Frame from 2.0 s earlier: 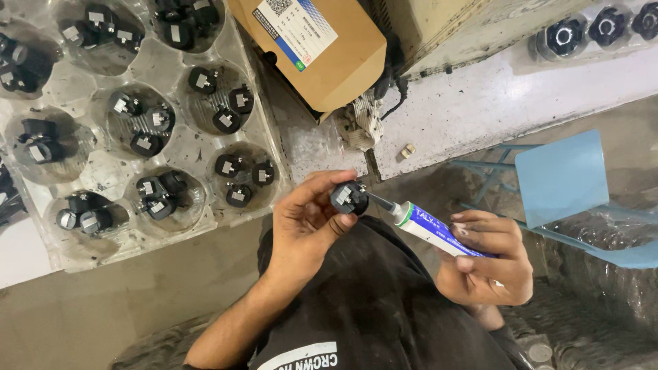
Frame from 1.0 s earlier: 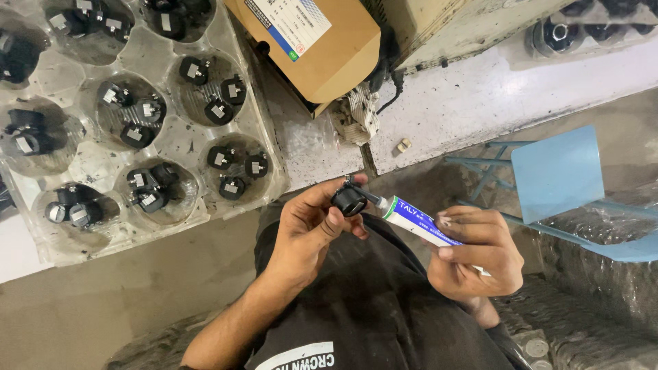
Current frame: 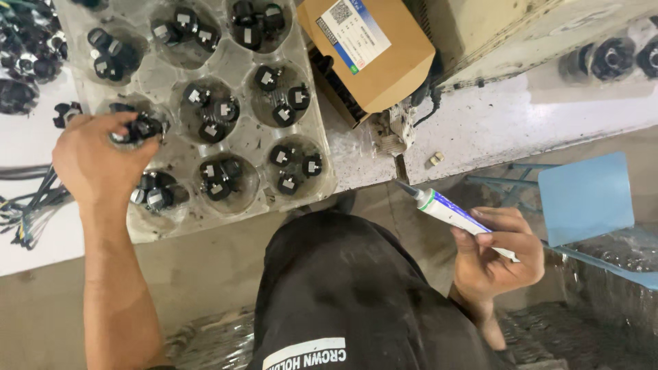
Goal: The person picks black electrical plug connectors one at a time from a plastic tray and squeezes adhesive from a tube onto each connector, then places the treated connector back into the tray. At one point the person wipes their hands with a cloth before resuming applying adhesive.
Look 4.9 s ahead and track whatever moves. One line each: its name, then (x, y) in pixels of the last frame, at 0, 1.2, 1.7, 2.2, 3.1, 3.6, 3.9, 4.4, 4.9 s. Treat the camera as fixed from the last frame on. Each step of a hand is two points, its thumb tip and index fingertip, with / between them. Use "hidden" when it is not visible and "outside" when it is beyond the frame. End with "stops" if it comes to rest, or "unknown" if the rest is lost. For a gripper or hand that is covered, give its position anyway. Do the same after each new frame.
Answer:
blue and white adhesive tube: (454, 216) (380, 223) (381, 215) (354, 214) (297, 202) (232, 232) (211, 237) (207, 231) (220, 229)
black plug connector: hidden (106, 146) (113, 148) (112, 149) (68, 176) (112, 184) (110, 192) (121, 191) (133, 187)
left hand: (149, 140)/(133, 119) (113, 156)/(92, 143) (124, 152)/(99, 140) (126, 152)/(98, 141) (95, 191)/(52, 159) (133, 204)/(114, 166) (133, 203)/(108, 166) (136, 211)/(114, 162) (149, 206)/(132, 159)
right hand: (453, 226)/(485, 236) (380, 233)/(401, 244) (380, 222)/(400, 233) (356, 221)/(375, 231) (302, 216)/(324, 213) (234, 238)/(257, 250) (212, 239)/(230, 260) (218, 240)/(227, 253) (230, 237)/(239, 252)

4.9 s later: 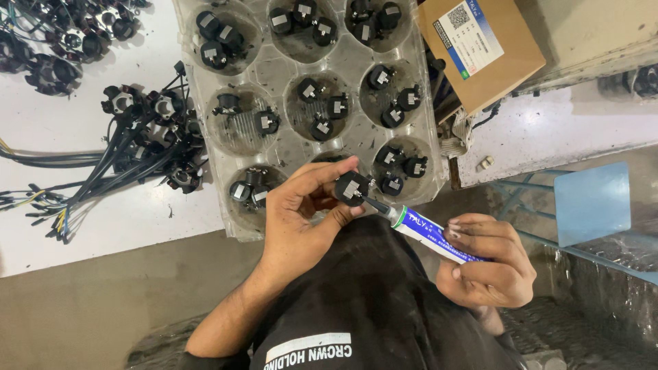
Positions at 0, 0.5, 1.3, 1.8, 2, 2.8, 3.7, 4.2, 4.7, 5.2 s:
blue and white adhesive tube: (432, 234) (437, 229) (437, 223) (436, 220) (469, 226) (442, 224) (478, 221) (524, 156) (440, 185) (343, 200)
black plug connector: (352, 189) (358, 187) (365, 195) (361, 193) (254, 147) (252, 138) stops
black plug connector: (228, 104) (228, 104) (228, 104) (228, 104) (228, 104) (228, 106) (186, 130) (358, 170) (349, 170) (281, 183)
left hand: (356, 209)/(355, 161) (366, 206)/(363, 161) (360, 206)/(370, 176) (352, 201)/(363, 170) (275, 157)/(253, 129) (238, 133)/(227, 113) (204, 136)/(197, 114) (390, 178)/(368, 138) (357, 175)/(344, 140) (251, 192)/(240, 151)
right hand: (450, 243)/(466, 258) (457, 237)/(470, 252) (456, 230)/(470, 249) (449, 228)/(474, 248) (467, 227)/(503, 247) (443, 231)/(476, 248) (478, 229)/(510, 246) (528, 178)/(557, 173) (437, 183)/(480, 196) (354, 198)/(376, 216)

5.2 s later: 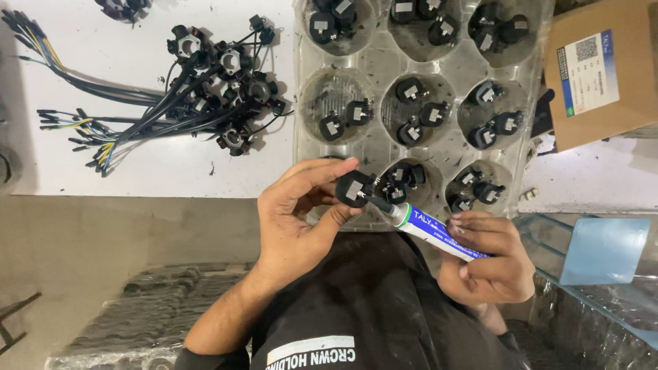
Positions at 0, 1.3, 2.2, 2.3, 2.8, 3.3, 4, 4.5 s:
blue and white adhesive tube: (434, 233) (398, 256) (390, 258) (389, 257) (444, 256) (476, 247) (582, 219) (553, 260)
black plug connector: (354, 189) (330, 207) (337, 213) (334, 211) (323, 86) (337, 78) stops
black plug connector: (329, 191) (329, 191) (329, 191) (329, 191) (329, 191) (329, 191) (366, 218) (434, 231)
left hand: (347, 205)/(353, 165) (311, 233)/(311, 191) (302, 235)/(321, 205) (303, 234)/(321, 203) (305, 111)/(310, 82) (330, 180)/(303, 175) (384, 235)/(373, 214) (460, 251)/(432, 229)
right hand: (446, 235)/(470, 261) (402, 262)/(424, 290) (405, 258)/(421, 292) (402, 258)/(422, 292) (440, 262)/(472, 294) (474, 255)/(502, 285) (598, 237)/(609, 246) (555, 263)/(601, 278)

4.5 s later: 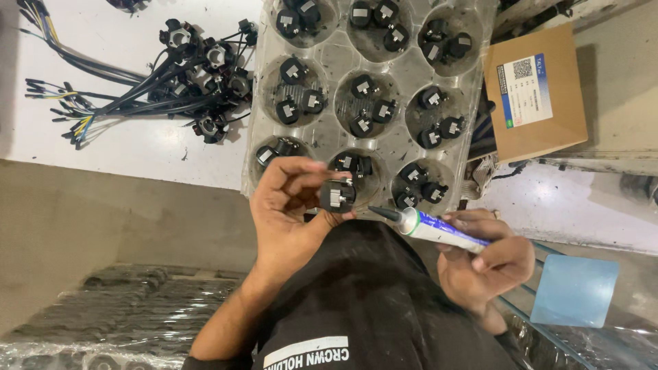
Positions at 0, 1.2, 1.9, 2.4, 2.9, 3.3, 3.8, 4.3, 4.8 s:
blue and white adhesive tube: (442, 231) (422, 228) (433, 227) (430, 225) (427, 225) (462, 213) (459, 207) (446, 203) (497, 198)
black plug connector: (337, 196) (343, 184) (358, 193) (361, 201) (355, 199) (294, 172) (299, 180) stops
black plug connector: (266, 156) (266, 156) (266, 156) (266, 156) (266, 156) (266, 156) (271, 157) (270, 158) (275, 177)
left hand: (347, 206)/(319, 180) (346, 200)/(343, 158) (357, 208)/(355, 168) (353, 213)/(358, 178) (340, 204)/(354, 176) (291, 178)/(291, 153) (277, 173)/(266, 142) (272, 168)/(261, 147) (281, 185)/(269, 163)
right hand: (443, 234)/(481, 249) (442, 232)/(459, 254) (437, 229)/(467, 258) (439, 225)/(461, 253) (441, 221)/(466, 247) (467, 213)/(505, 241) (460, 211)/(500, 234) (446, 206)/(486, 228) (502, 210)/(525, 225)

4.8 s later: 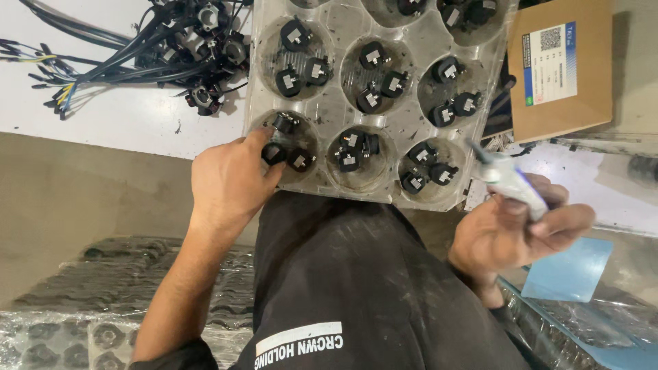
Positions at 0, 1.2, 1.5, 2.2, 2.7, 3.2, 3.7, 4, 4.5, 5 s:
blue and white adhesive tube: (514, 186) (417, 201) (416, 199) (420, 195) (428, 185) (423, 186) (421, 187) (451, 177) (444, 170) (447, 177)
black plug connector: (273, 153) (323, 148) (329, 147) (332, 141) (341, 143) (349, 151) (346, 152) (295, 137) (265, 149) (265, 150)
left hand: (280, 165)/(267, 141) (331, 164)/(321, 123) (329, 168)/(329, 123) (337, 166)/(332, 116) (345, 166)/(344, 126) (347, 170)/(355, 139) (335, 165)/(355, 141) (303, 158)/(288, 124) (275, 159)/(254, 138) (295, 126)/(273, 116)
right hand: (520, 199)/(542, 215) (422, 201)/(454, 228) (435, 197)/(456, 223) (442, 197)/(458, 221) (427, 186)/(462, 209) (435, 188)/(461, 212) (434, 189)/(461, 211) (445, 178)/(486, 205) (442, 174)/(485, 200) (448, 181)/(488, 209)

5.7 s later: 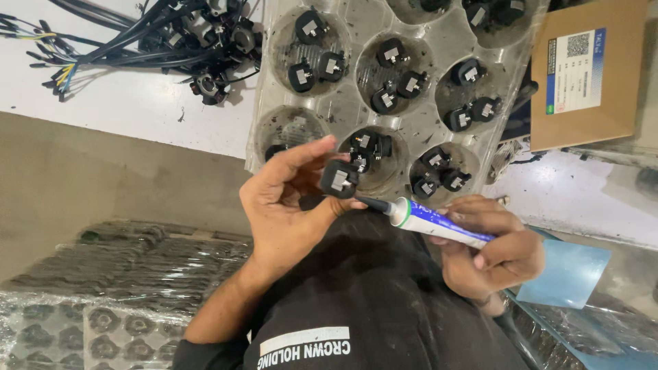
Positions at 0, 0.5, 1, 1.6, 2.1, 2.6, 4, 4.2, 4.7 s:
blue and white adhesive tube: (438, 225) (435, 226) (430, 223) (429, 217) (450, 221) (443, 213) (466, 216) (471, 218) (496, 232)
black plug connector: (339, 179) (344, 180) (348, 177) (344, 169) (359, 179) (366, 179) (297, 126) (294, 126) (297, 132)
left hand: (352, 195)/(332, 148) (350, 194)/(340, 156) (348, 194)/(346, 152) (345, 188)/(341, 145) (354, 198)/(359, 157) (360, 197)/(368, 159) (284, 129)/(301, 118) (278, 127)/(303, 117) (388, 173)/(396, 163)
right hand: (442, 229)/(485, 246) (431, 223)/(475, 256) (442, 221)/(470, 251) (440, 211)/(468, 245) (447, 221)/(486, 249) (449, 216)/(476, 245) (466, 222)/(507, 251) (472, 223)/(511, 256) (494, 237)/(532, 272)

